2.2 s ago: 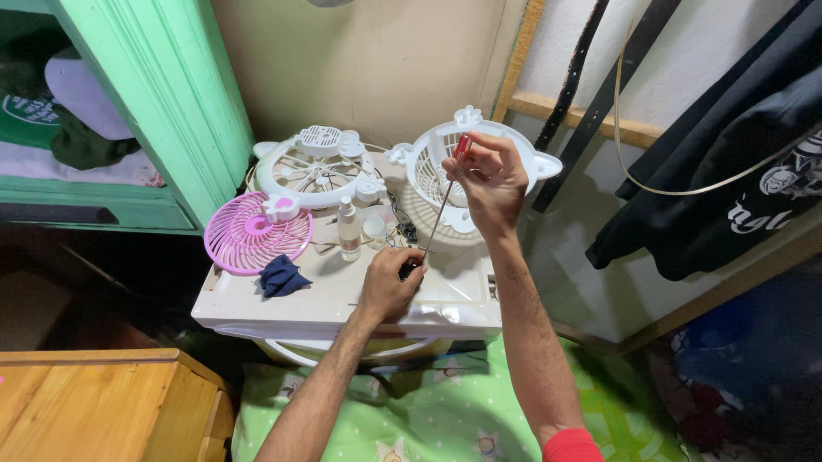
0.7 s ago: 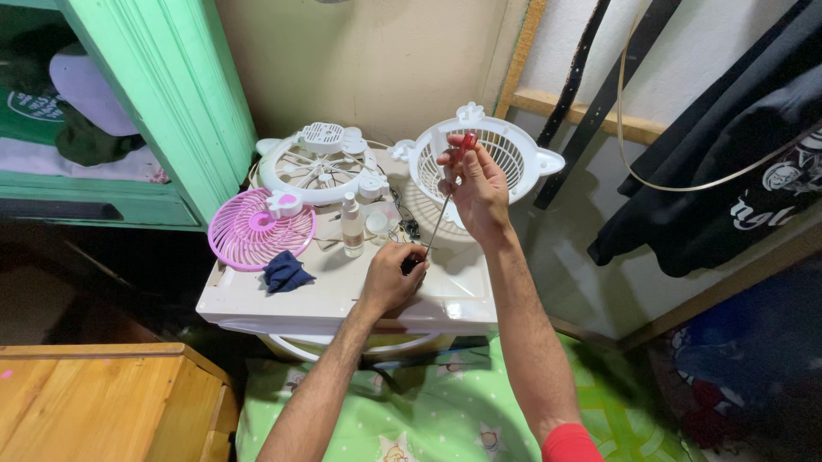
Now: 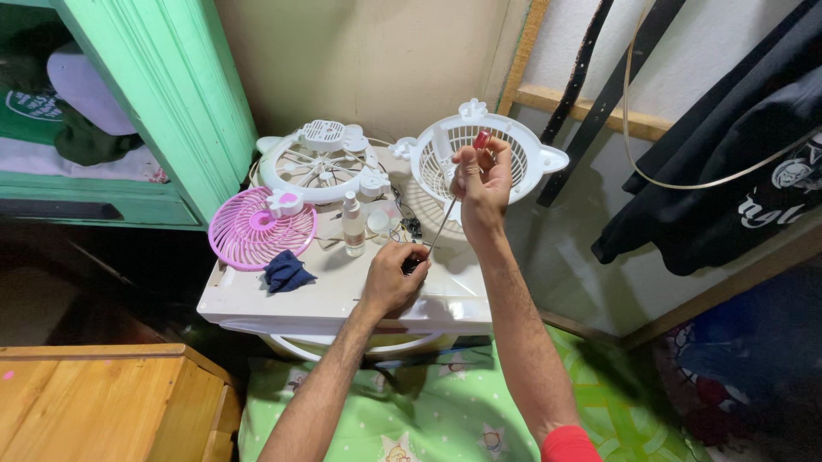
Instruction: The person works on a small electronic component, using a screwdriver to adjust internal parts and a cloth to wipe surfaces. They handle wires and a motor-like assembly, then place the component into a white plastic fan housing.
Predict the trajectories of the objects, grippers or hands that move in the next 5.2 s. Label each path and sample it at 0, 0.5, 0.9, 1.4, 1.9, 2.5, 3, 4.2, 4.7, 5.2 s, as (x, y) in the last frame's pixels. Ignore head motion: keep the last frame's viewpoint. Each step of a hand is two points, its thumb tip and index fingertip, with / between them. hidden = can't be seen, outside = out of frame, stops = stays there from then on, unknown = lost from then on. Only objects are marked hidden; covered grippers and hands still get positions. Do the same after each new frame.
red-handled screwdriver: (455, 195) (440, 193) (439, 192) (435, 193) (439, 202) (433, 198) (442, 195) (443, 198) (432, 200) (431, 208)
left hand: (427, 264)/(424, 253) (426, 266)/(423, 256) (426, 265)/(423, 255) (424, 271)/(421, 253) (425, 277)/(423, 241) (423, 266)/(419, 245) (424, 268)/(421, 247) (417, 283)/(419, 257) (423, 274)/(411, 261) (426, 277)/(416, 265)
right hand: (471, 149)/(474, 140) (454, 155)/(450, 125) (435, 155)/(454, 125) (447, 159)/(436, 127) (439, 161)/(451, 133) (445, 156)/(435, 128) (442, 156)/(456, 136) (440, 154)/(462, 142) (442, 166)/(441, 134) (436, 174)/(441, 145)

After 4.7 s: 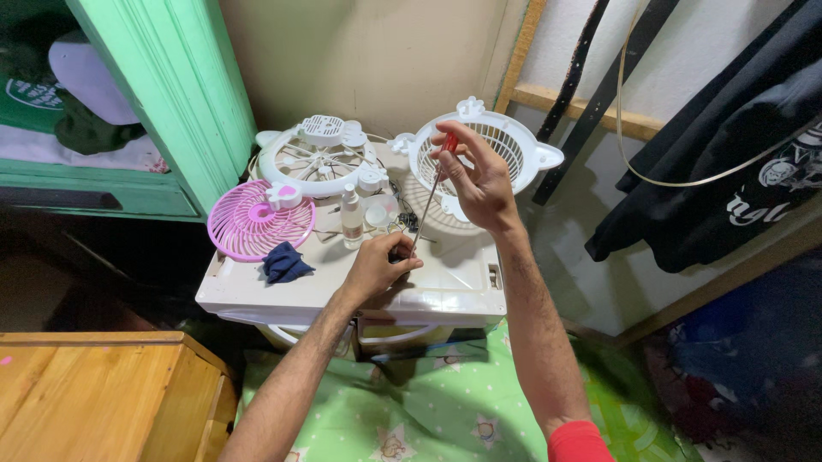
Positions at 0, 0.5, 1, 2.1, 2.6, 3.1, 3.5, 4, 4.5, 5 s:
left hand: (420, 264)/(409, 252) (422, 268)/(413, 256) (405, 276)/(406, 246) stops
right hand: (442, 156)/(441, 125) (436, 164)/(441, 136) (441, 158)/(459, 132) (424, 162)/(439, 118) (434, 151)/(431, 136) (429, 145)/(434, 119) (437, 154)/(432, 130) (438, 144)/(456, 125) (428, 161)/(426, 126) (438, 151)/(457, 119)

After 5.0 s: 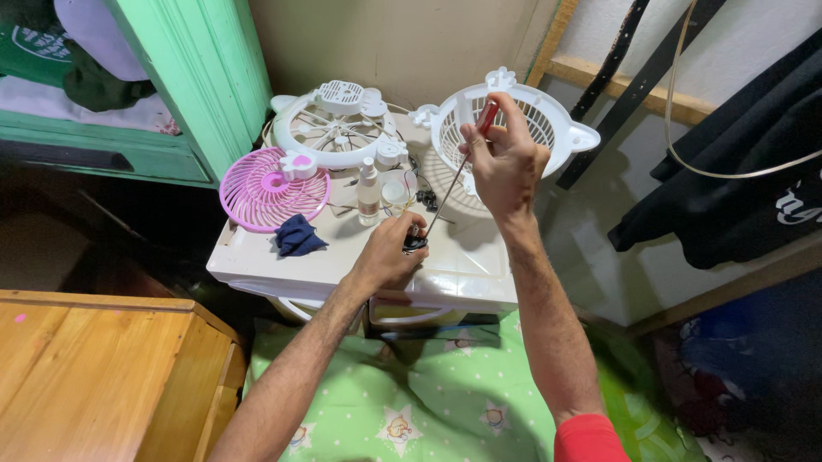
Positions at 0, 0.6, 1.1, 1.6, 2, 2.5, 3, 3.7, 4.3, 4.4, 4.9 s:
red-handled screwdriver: (460, 168) (446, 171) (456, 168) (448, 169) (455, 168) (457, 166) (484, 167) (453, 209) (459, 204) stops
small fan motor with wires: (414, 239) (414, 240) (413, 238) (413, 240) (414, 239) (413, 238) (409, 240) (414, 241) (397, 236) stops
left hand: (427, 254)/(421, 225) (426, 254)/(419, 225) (425, 253)/(419, 223) (426, 255)/(419, 226) (426, 254)/(419, 226) (424, 252)/(419, 227) (419, 255)/(412, 220) (427, 243)/(422, 229) (453, 223)/(447, 223) stops
right hand: (466, 125)/(490, 90) (463, 125)/(452, 103) (477, 116)/(485, 94) (465, 121)/(455, 97) (473, 121)/(473, 94) (477, 115)/(483, 90) (515, 161)/(525, 151) (467, 243)/(469, 230) (475, 246)/(479, 235) stops

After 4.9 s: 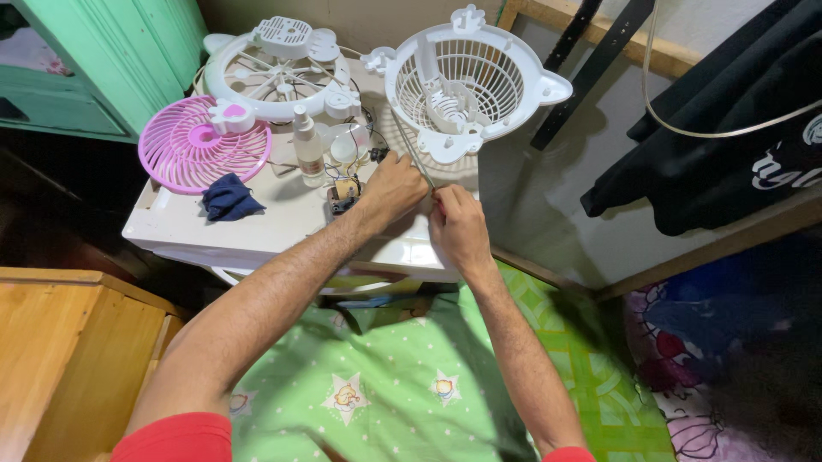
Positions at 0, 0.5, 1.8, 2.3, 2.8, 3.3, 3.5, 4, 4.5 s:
dark blue cloth: (230, 199) (230, 199) (230, 199) (230, 199) (221, 191) (221, 167) (223, 173) (200, 170) (194, 158)
left hand: (411, 187)/(408, 185) (412, 189)/(405, 187) (310, 188)/(296, 187) (209, 167)/(210, 169) (167, 153)/(175, 158) (182, 159)/(183, 161) (174, 158)/(172, 160) (156, 149)/(162, 166) (156, 148)/(164, 159)
right hand: (436, 207)/(435, 196) (438, 209)/(437, 193) (365, 210)/(364, 202) (237, 220)/(228, 193) (209, 198)/(213, 182) (203, 163)/(204, 161) (213, 158)/(216, 169) (183, 160)/(196, 163) (180, 146)/(184, 149)

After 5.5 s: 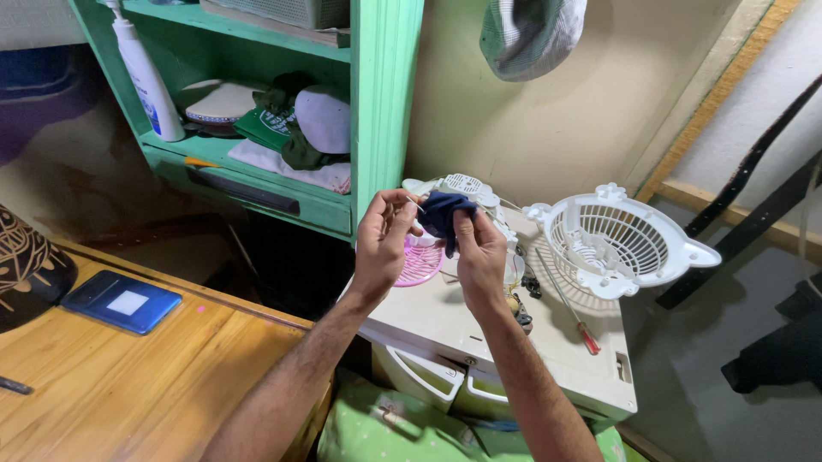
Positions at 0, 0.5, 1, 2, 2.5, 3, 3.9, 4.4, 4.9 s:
dark blue cloth: (444, 216) (460, 232) (476, 255) (488, 265) (479, 276) (468, 284) (429, 289) (416, 293) (425, 293)
long thin metal screw: (416, 204) hidden hidden (483, 254) (471, 263) (459, 272) hidden hidden hidden
left hand: (409, 207)/(414, 201) (429, 189)/(430, 186) (467, 245)/(464, 238) (472, 246)/(461, 266) (464, 260)/(456, 266) (456, 279)/(448, 268) (408, 254)/(402, 271) (405, 272)/(404, 289) (393, 271)/(397, 281)
right hand: (461, 211)/(444, 209) (476, 226)/(474, 231) (476, 239)/(473, 227) (517, 246)/(489, 230) (470, 262)/(471, 251) (477, 254)/(459, 258) (427, 276)/(431, 269) (408, 287)/(411, 275) (424, 290)/(431, 273)

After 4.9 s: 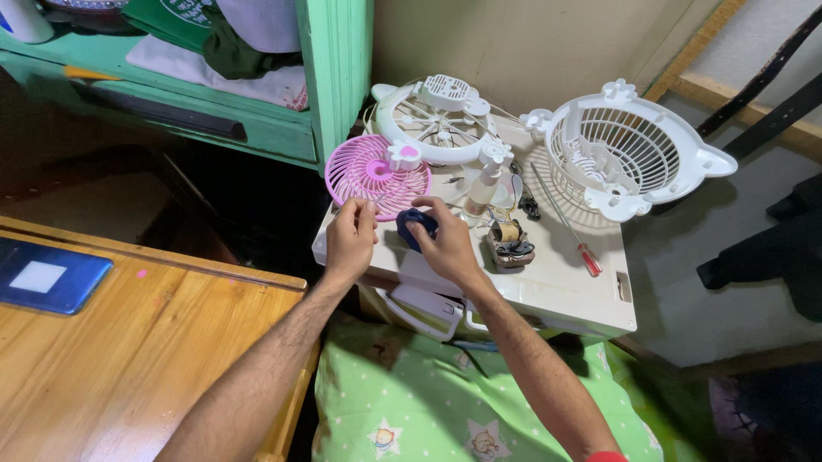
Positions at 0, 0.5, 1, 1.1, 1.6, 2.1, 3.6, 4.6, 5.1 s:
dark blue cloth: (414, 227) (405, 236) (400, 228) (396, 227) (394, 225) (395, 215) (396, 208) (446, 177) (458, 175)
long thin metal screw: hidden hidden hidden hidden (385, 197) (383, 199) hidden (478, 204) (500, 207)
left hand: (371, 203)/(376, 214) (395, 225)/(392, 219) (386, 211)/(383, 211) (380, 200)/(379, 208) (381, 204)/(379, 196) (379, 207)/(383, 201) (390, 222)/(392, 207) (436, 190)/(437, 172) (449, 192)/(451, 171)
right hand: (410, 223)/(416, 201) (404, 213)/(406, 212) (399, 207)/(399, 207) (393, 208)/(394, 205) (394, 202)/(390, 205) (390, 209)/(396, 192) (406, 231)/(397, 197) (492, 200)/(494, 195) (511, 196)/(511, 191)

